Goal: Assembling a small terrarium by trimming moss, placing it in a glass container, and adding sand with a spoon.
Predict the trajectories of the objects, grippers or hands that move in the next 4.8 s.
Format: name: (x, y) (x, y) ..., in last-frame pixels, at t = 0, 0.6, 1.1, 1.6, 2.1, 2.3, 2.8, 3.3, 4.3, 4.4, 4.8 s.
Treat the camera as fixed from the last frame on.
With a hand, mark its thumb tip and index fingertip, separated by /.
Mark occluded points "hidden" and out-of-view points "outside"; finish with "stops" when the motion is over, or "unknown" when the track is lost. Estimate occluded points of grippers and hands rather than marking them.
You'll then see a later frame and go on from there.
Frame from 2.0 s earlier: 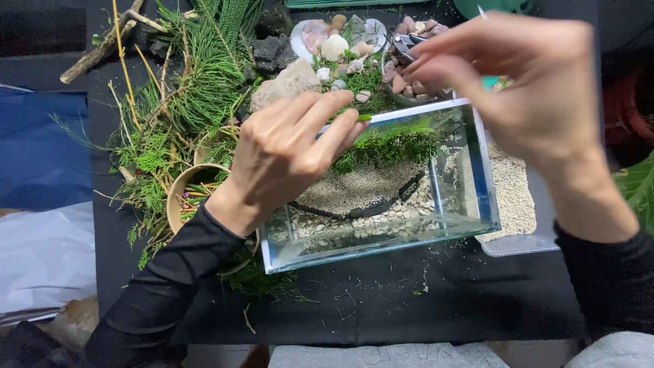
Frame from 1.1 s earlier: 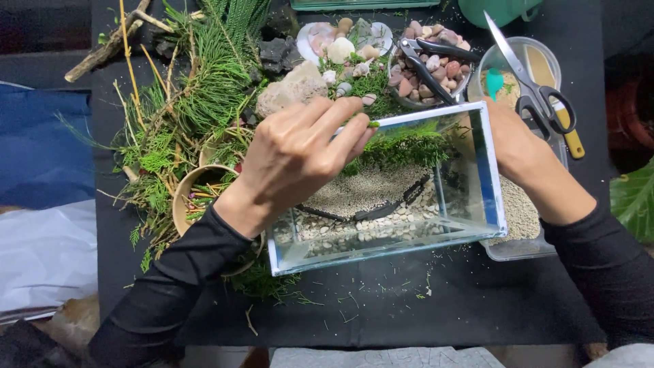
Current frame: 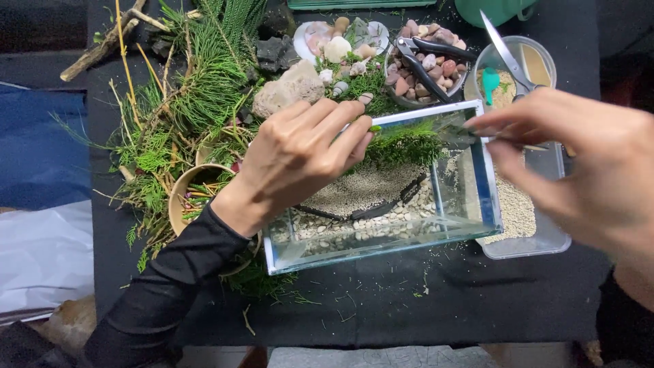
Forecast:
thin metal tweezers: (503, 141) (425, 130) (416, 130) (424, 129) (372, 189) hidden hidden hidden hidden hidden hidden
left hand: (363, 126)/(363, 119) (363, 128)/(366, 118) (364, 129)/(364, 119) (377, 142)/(362, 115) (367, 123)/(354, 105) (365, 123)/(353, 106) (367, 125)/(350, 115) stops
right hand: (489, 144)/(469, 124) (432, 142)/(422, 116) (428, 137)/(415, 117) (439, 138)/(433, 119) (397, 184)/(401, 197) (378, 179)/(380, 190) (378, 180)/(364, 176) (375, 179)/(366, 178) (379, 178)/(378, 192) stops

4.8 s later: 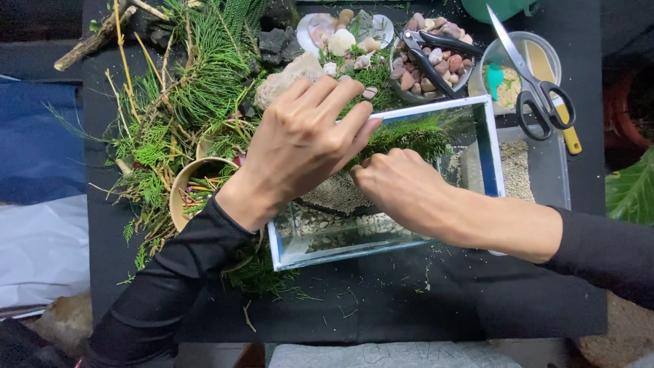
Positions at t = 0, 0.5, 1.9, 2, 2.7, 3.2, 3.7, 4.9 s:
left hand: (374, 115)/(356, 111) (373, 115)/(358, 107) (373, 115)/(355, 111) (373, 114)/(353, 110) (371, 118)/(347, 117) (364, 113)/(348, 113) (320, 122)/(299, 133) (327, 124)/(300, 133)
right hand: (378, 175)/(379, 187) (374, 177)/(378, 187) (375, 190)/(394, 197) (375, 211)/(394, 211) (506, 199)/(504, 188) (526, 181)/(525, 172) (477, 118)/(479, 97) (355, 53)/(357, 59)

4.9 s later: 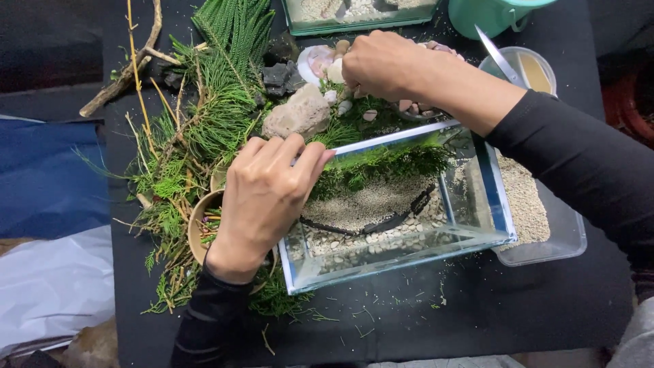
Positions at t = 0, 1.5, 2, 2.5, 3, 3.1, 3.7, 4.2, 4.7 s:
right hand: (355, 81)/(357, 86) (406, 202)/(402, 198) (411, 194)/(408, 191) (463, 191)/(453, 202) (434, 205)/(442, 213) (434, 195)/(447, 213) (421, 208)/(438, 212) (420, 216)/(411, 208) (369, 47)/(358, 48)

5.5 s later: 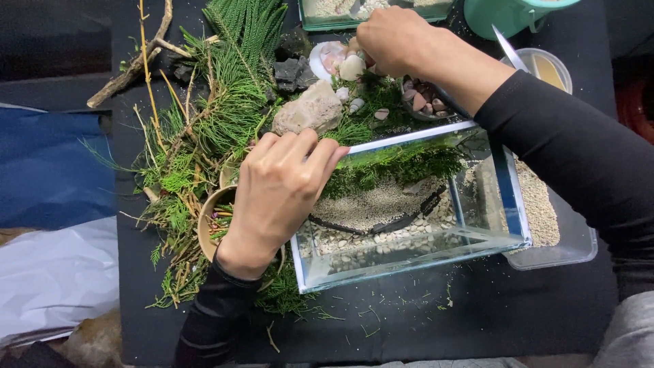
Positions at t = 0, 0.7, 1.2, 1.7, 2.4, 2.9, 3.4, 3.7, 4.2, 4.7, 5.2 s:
long pointed spiral shell: hidden hidden (378, 58) (385, 40) (373, 97) (342, 108) (369, 131) (375, 196) (366, 225) (350, 215) (350, 229)
left hand: (343, 150)/(325, 159) (344, 149)/(325, 158) (343, 149)/(323, 159) (341, 148)/(324, 158) (345, 152)/(329, 138) (342, 148)/(317, 149) (354, 159)/(323, 153) (346, 152)/(325, 152) stops
right hand: (380, 60)/(365, 50) (386, 60)/(391, 56) (386, 53)/(392, 42) (389, 28)/(392, 27) (383, 56)/(380, 55) (329, 128)/(317, 91) (354, 149)/(357, 83) (381, 213)/(359, 189) (378, 232)/(366, 223) (395, 210)/(369, 216) (381, 234)/(356, 230)

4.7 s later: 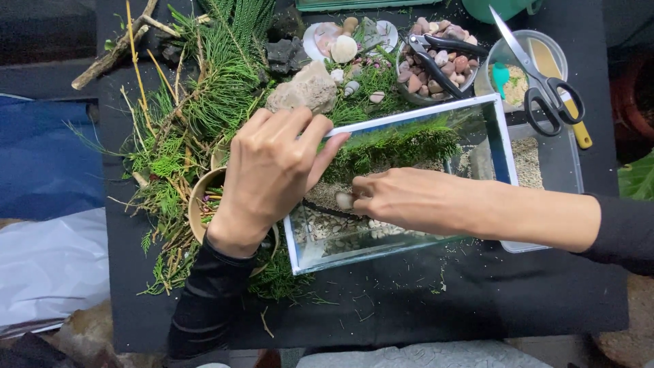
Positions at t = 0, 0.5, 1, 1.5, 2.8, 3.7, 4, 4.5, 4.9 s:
long pointed spiral shell: (345, 200) (345, 213) (358, 37) (342, 46) (367, 56) stops
small white knobbly shell: (337, 75) (337, 75) (337, 75) (337, 75) (407, 99) hidden hidden (343, 191) (346, 190)
right hand: (391, 196)/(365, 202) (377, 218)/(352, 215) (375, 58)/(368, 57) (361, 58)/(362, 60) (422, 123)/(398, 96) (367, 206)/(343, 197) (363, 205)/(344, 197) (373, 197)/(361, 189) (368, 199)/(362, 192)

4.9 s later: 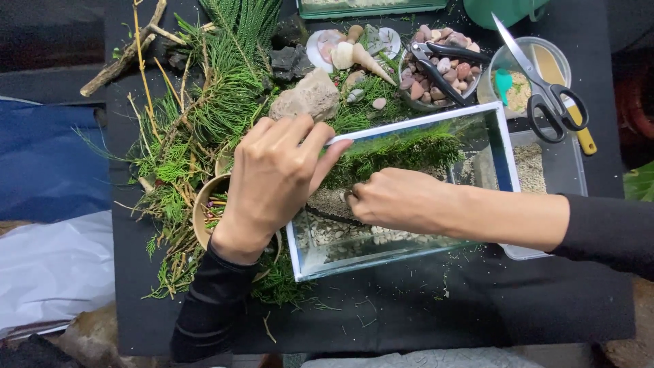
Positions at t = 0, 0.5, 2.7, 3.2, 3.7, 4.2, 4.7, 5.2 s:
black-handled scissors: (541, 86) (541, 86) outside outside outside outside outside hidden
teal plastic spoon: (503, 83) (503, 83) (503, 83) (528, 74) (542, 68) (551, 64) (578, 69) (546, 150)
right hand: (371, 205)/(365, 198) (372, 200)/(363, 194) (529, 40)/(528, 35) (518, 80)/(526, 66) (533, 54)/(548, 60) (546, 52)/(559, 51) (583, 54)/(596, 55) (574, 126)/(586, 135)

